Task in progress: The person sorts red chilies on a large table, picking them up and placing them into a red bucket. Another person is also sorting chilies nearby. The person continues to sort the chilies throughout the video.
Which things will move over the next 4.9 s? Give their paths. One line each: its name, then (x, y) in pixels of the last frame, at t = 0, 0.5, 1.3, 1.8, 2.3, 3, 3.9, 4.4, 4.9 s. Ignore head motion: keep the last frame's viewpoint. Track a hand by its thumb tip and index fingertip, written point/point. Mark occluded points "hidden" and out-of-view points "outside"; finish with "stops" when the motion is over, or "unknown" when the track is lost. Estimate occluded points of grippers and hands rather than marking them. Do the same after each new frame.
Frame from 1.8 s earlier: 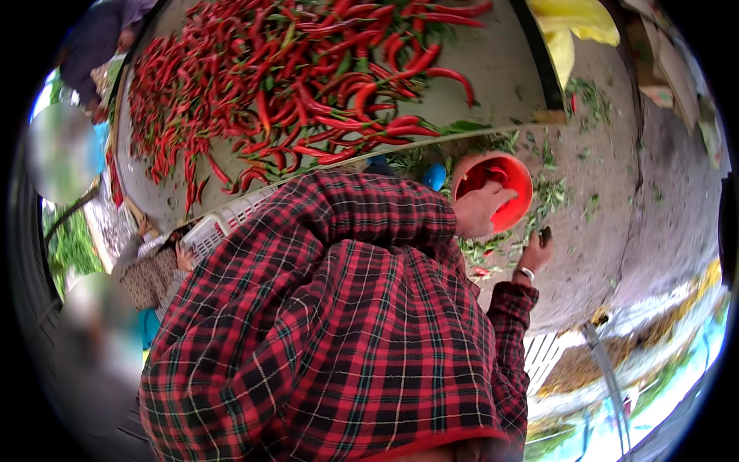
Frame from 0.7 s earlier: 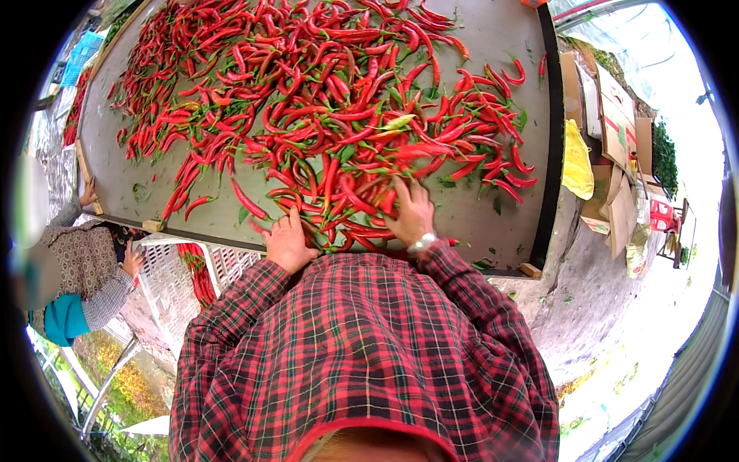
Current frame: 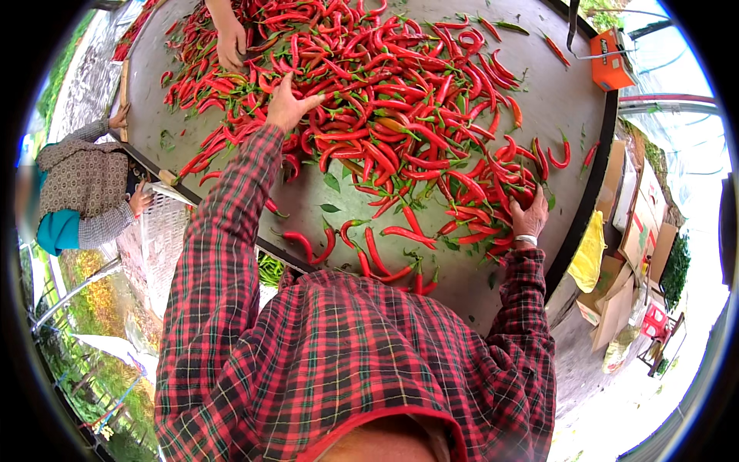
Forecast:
pile of red chilies: (358, 104) (353, 83) (339, 100) (356, 101) (360, 108) (354, 118) (336, 87) stops
bunch of red chilies with an orange one: hidden (427, 119) (430, 93) (478, 126) (465, 135) (449, 129) (492, 170) (413, 151) (354, 131)
left hand: (325, 97)/(295, 72) (381, 113)/(380, 85) (414, 112)/(420, 66) (367, 133)/(346, 93) (373, 153)/(367, 102) (374, 157)/(372, 117) (274, 115)/(277, 101) (321, 136)/(339, 120) (329, 170)/(334, 106)
right hand: (516, 195)/(540, 180) (433, 123)/(444, 100) (432, 90)/(443, 73) (469, 140)/(480, 134) (446, 145)/(470, 117) (440, 141)/(456, 123) (507, 161)/(512, 154) (408, 160)/(420, 143) (327, 167)/(358, 131)

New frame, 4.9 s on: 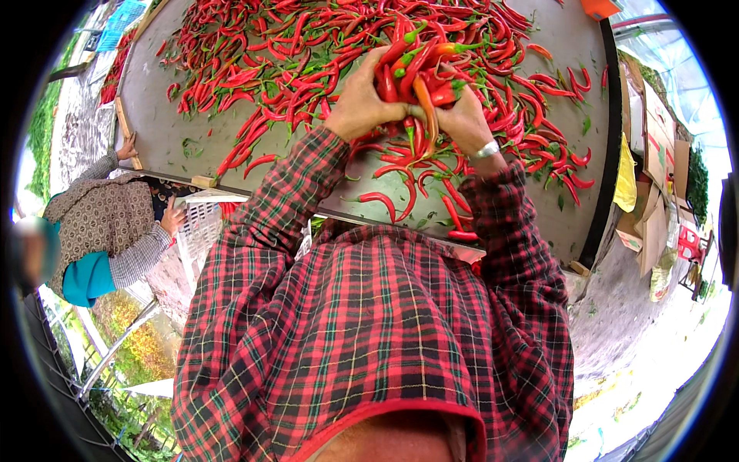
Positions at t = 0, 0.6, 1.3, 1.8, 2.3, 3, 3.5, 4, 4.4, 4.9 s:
pile of red chilies: (335, 69) (335, 69) (335, 69) (335, 69) (335, 69) (335, 69) (385, 95) (388, 69) stops
bunch of red chilies with an orange one: (416, 75) (433, 76) (547, 328) (516, 321) hidden hidden hidden hidden hidden hidden
bunch of red chilies: hidden hidden hidden hidden hidden hidden hidden hidden (494, 126) (478, 122)
left hand: (413, 107)/(400, 49) (428, 106)/(423, 47) (524, 357)/(564, 321) (506, 321)/(519, 307) (458, 226)/(482, 199) (421, 175)/(424, 141) (390, 156)/(392, 129) (413, 91)/(412, 74) (450, 91)/(459, 80) (376, 86)/(360, 71)
right hand: (409, 104)/(424, 71) (455, 79)/(446, 62) (536, 348)/(547, 339) (523, 323)/(531, 319) (481, 218)/(506, 194) (457, 148)/(463, 140) (449, 148)/(446, 133) (455, 163)/(451, 147) (489, 134)/(504, 105) (465, 137)/(481, 106)

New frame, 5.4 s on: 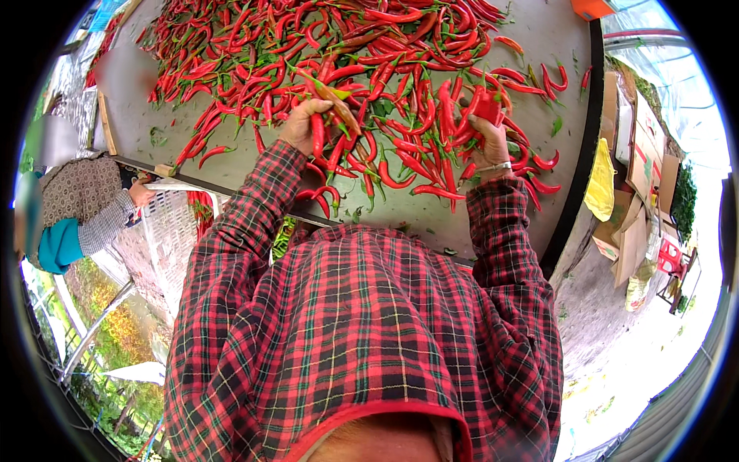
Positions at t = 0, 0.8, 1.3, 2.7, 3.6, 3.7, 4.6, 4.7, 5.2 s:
pile of red chilies: (335, 64) (335, 64) (335, 64) (335, 64) (310, 38) (314, 41) (333, 32) (339, 38) (315, 87)
bunch of red chilies: (476, 115) (412, 116) (501, 196) (517, 167) (428, 59) (432, 66) (527, 117) (535, 140) (523, 148)
left hand: (327, 100)/(341, 100) (413, 135)/(387, 93) (345, 161)/(334, 112) (327, 156)/(335, 131) (385, 74)/(380, 42) (389, 84)/(386, 51) (397, 29)/outside (392, 41)/(418, 1) (358, 41)/(354, 19)
right hand: (469, 117)/(468, 101) (404, 133)/(404, 115) (505, 221)/(495, 197) (532, 187)/(539, 173) (404, 82)/(404, 46) (409, 89)/(407, 51) (526, 127)/(522, 113) (535, 145)/(524, 140) (526, 151)/(509, 142)

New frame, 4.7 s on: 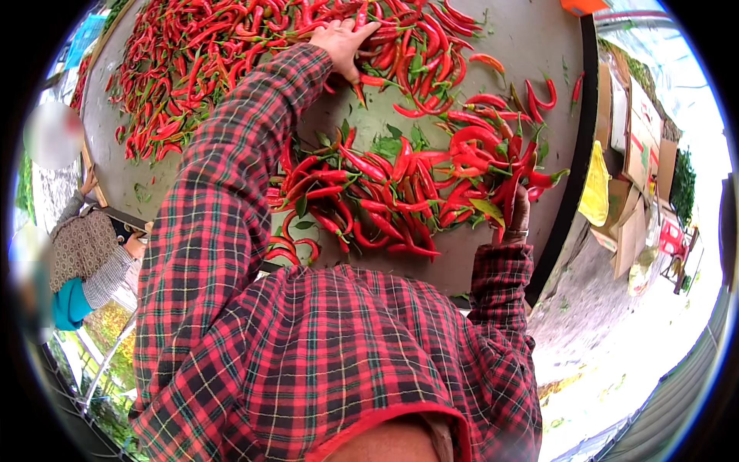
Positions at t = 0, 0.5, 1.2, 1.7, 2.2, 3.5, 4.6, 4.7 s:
pile of red chilies: (294, 81) (272, 143) stops
bunch of red chilies: (513, 176) (499, 189) (419, 233) (475, 332) (440, 323) hidden hidden hidden
small bunch of red chilies: hidden hidden hidden hidden hidden (421, 187) (384, 219) (387, 224)
left hand: (349, 76)/(373, 24) (310, 90)/(301, 65) (405, 253)/(417, 223) (463, 355)/(482, 322) (384, 274)/(389, 257) (264, 154)/(261, 131) (355, 206)/(361, 195) (360, 208)/(369, 196)
right hand: (512, 182)/(502, 174) (502, 191)/(483, 181) (400, 269)/(441, 234) (458, 343)/(467, 334) (484, 304)/(500, 291) (435, 187)/(448, 170) (406, 223)/(412, 212) (404, 224)/(410, 213)

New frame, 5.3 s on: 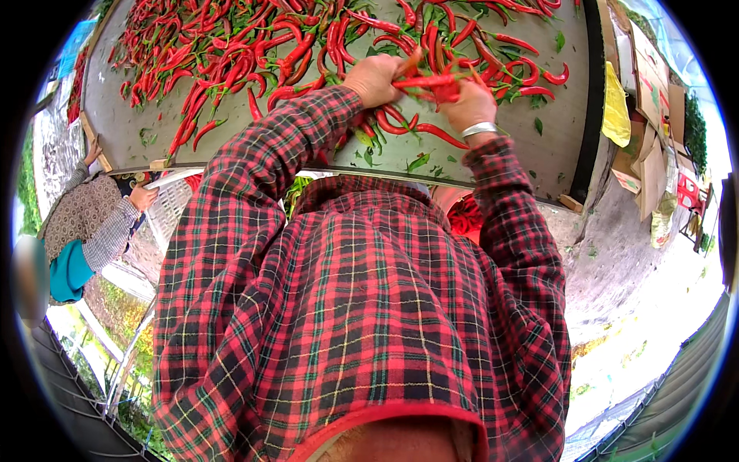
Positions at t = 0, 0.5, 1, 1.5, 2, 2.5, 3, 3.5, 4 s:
pile of red chilies: (289, 52) (289, 52) (289, 52) (289, 52) outside outside (242, 9) stops
small bunch of red chilies: (430, 81) (447, 58) (550, 242) (501, 228) hidden hidden hidden hidden hidden
left hand: (399, 90)/(401, 70) (441, 79)/(442, 54) (515, 248)/(547, 216) (437, 173)/(456, 133) (314, 104)/(306, 71) (198, 45)/(183, 42) outside (251, 11)/(245, 6) outside
right hand: (444, 98)/(452, 89) (461, 70)/(461, 56) (536, 248)/(536, 234) (552, 216)/(574, 214) (429, 72)/(459, 39) (294, 7)/outside outside outside outside

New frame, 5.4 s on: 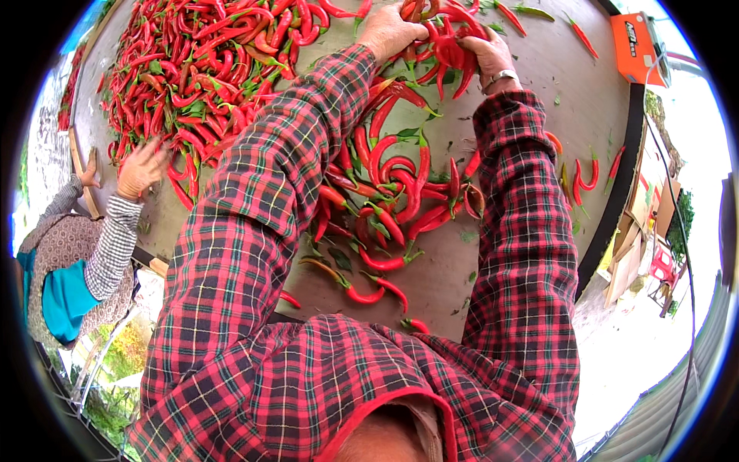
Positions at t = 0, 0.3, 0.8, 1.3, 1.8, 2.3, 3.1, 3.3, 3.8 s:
bunch of curved red chilies: (450, 40) (425, 47) (434, 235) (426, 352) (444, 393) (451, 389) (461, 391) (470, 370) hidden
handful of red chilies: hidden hidden hidden hidden (332, 114) (274, 148) (469, 360) hidden hidden
left hand: (437, 25)/(431, 16) (420, 14)/(427, 16) (442, 213)/(423, 147) (342, 177)/(355, 143) (322, 135)/(312, 100) (291, 153)/(292, 137) (458, 371)/(471, 353) (462, 375)/(476, 358) (297, 245)/(294, 233)
right hand: (460, 38)/(463, 25) (431, 24)/(430, 15) (425, 212)/(417, 186) (467, 310)/(449, 275) (485, 356)/(467, 314) (483, 357)/(477, 315) (446, 371)/(445, 356) (449, 352)/(451, 350) (514, 282)/(522, 272)

